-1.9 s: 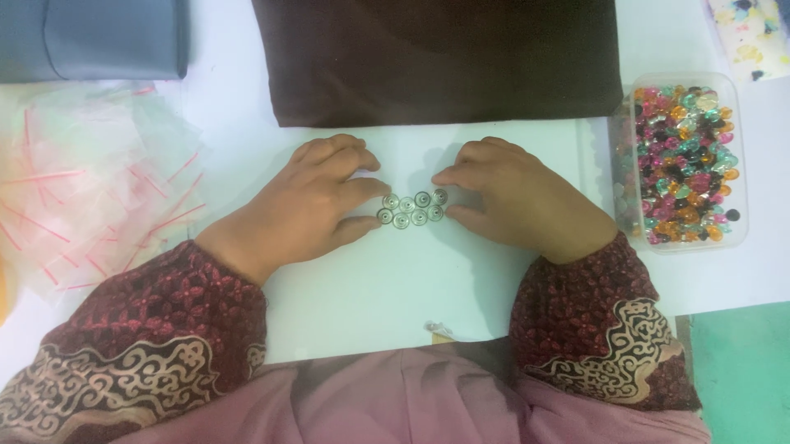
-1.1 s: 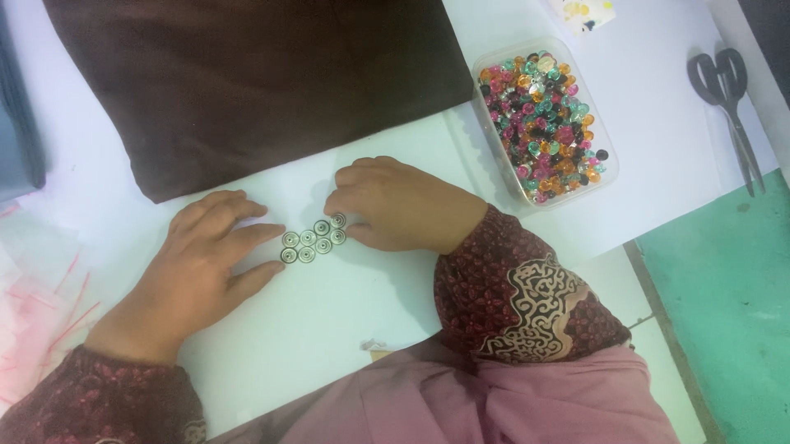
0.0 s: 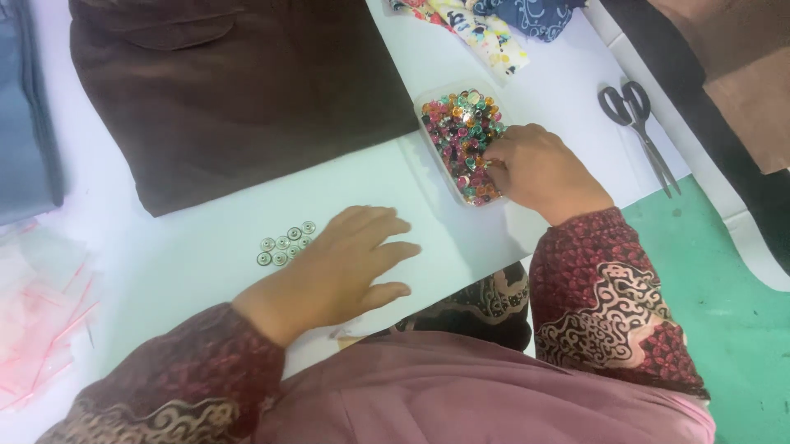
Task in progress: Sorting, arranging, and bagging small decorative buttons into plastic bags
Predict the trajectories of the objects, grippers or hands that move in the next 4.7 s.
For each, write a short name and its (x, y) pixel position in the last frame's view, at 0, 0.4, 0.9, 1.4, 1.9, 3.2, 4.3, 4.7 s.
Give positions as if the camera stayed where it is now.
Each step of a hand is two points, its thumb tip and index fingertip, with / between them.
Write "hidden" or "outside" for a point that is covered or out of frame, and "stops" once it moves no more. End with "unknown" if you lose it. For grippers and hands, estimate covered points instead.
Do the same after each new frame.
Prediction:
round silver button: hidden hidden hidden hidden (474, 183) (430, 190) (249, 241) (251, 243)
round silver button: hidden hidden hidden hidden hidden (472, 113) (281, 226) (288, 232)
left hand: (405, 290)/(413, 253) (490, 235)/(477, 199) (479, 235)/(469, 202) (478, 231)/(469, 202) (473, 192)/(476, 176) (426, 197)/(431, 185) (252, 246)/(243, 240) (238, 243)/(239, 239)
right hand: (494, 166)/(490, 172) (494, 175)/(489, 172) (499, 175)/(497, 166) (498, 175)/(497, 168) (501, 157)/(493, 153) (475, 116)/(470, 112) (274, 221)/(267, 221) (295, 198)/(279, 210)

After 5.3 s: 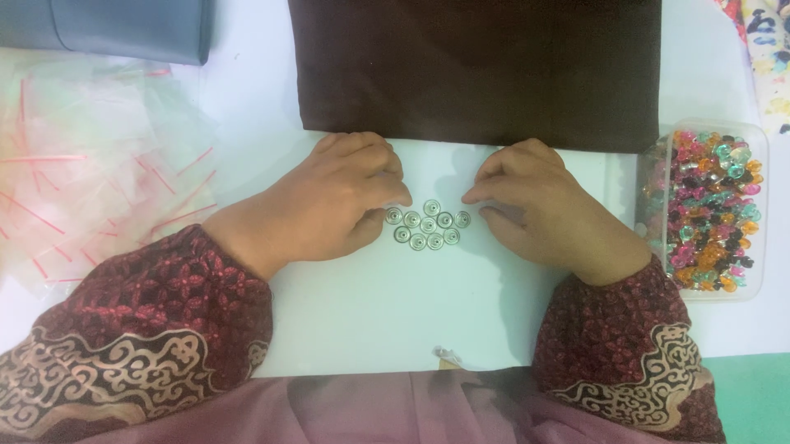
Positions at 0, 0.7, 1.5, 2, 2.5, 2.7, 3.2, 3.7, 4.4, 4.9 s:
round silver button: (432, 208) (432, 208) (432, 208) (432, 208) (432, 208) (432, 208) (432, 208) (432, 206) (389, 239) (387, 242)
left hand: (377, 209)/(401, 208) (404, 239)/(422, 226) (407, 248)/(424, 234) (404, 259)/(423, 241) (409, 281)/(434, 263) (408, 268)/(427, 254) (386, 207)/(397, 212) (392, 210)/(386, 219) (368, 197)/(389, 204) (382, 210)/(402, 207)
right hand: (483, 212)/(467, 207) (478, 221)/(467, 223) (479, 216)/(460, 220) (484, 214)/(458, 228) (480, 209)/(463, 217) (476, 191)/(451, 203) (475, 193)/(448, 201) (440, 207)/(437, 211) (400, 231)/(400, 240) (477, 199)/(460, 200)

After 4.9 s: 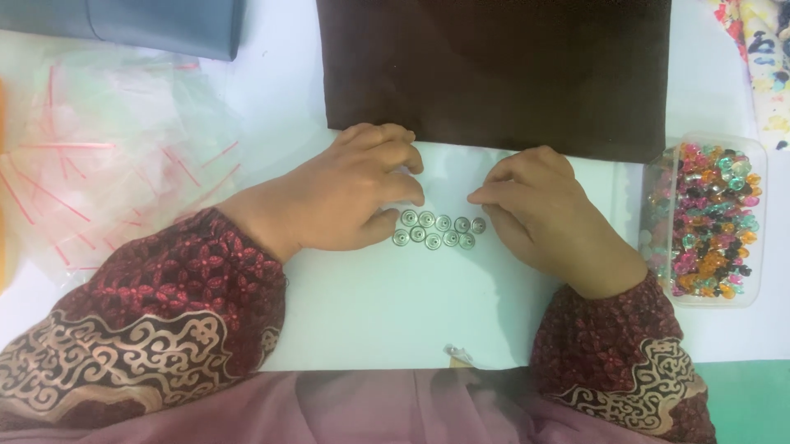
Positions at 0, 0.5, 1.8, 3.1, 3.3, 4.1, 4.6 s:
left hand: (395, 209)/(415, 206) (396, 221)/(421, 218) (398, 247)/(421, 224) (398, 261)/(416, 215) (404, 263)/(421, 215) (406, 264)/(419, 218) (410, 261)/(419, 208)
right hand: (488, 200)/(473, 201) (464, 257)/(457, 231) (435, 255)/(434, 228) (435, 260)/(434, 227) (438, 259)/(436, 226) (442, 265)/(437, 229) (443, 252)/(435, 217)

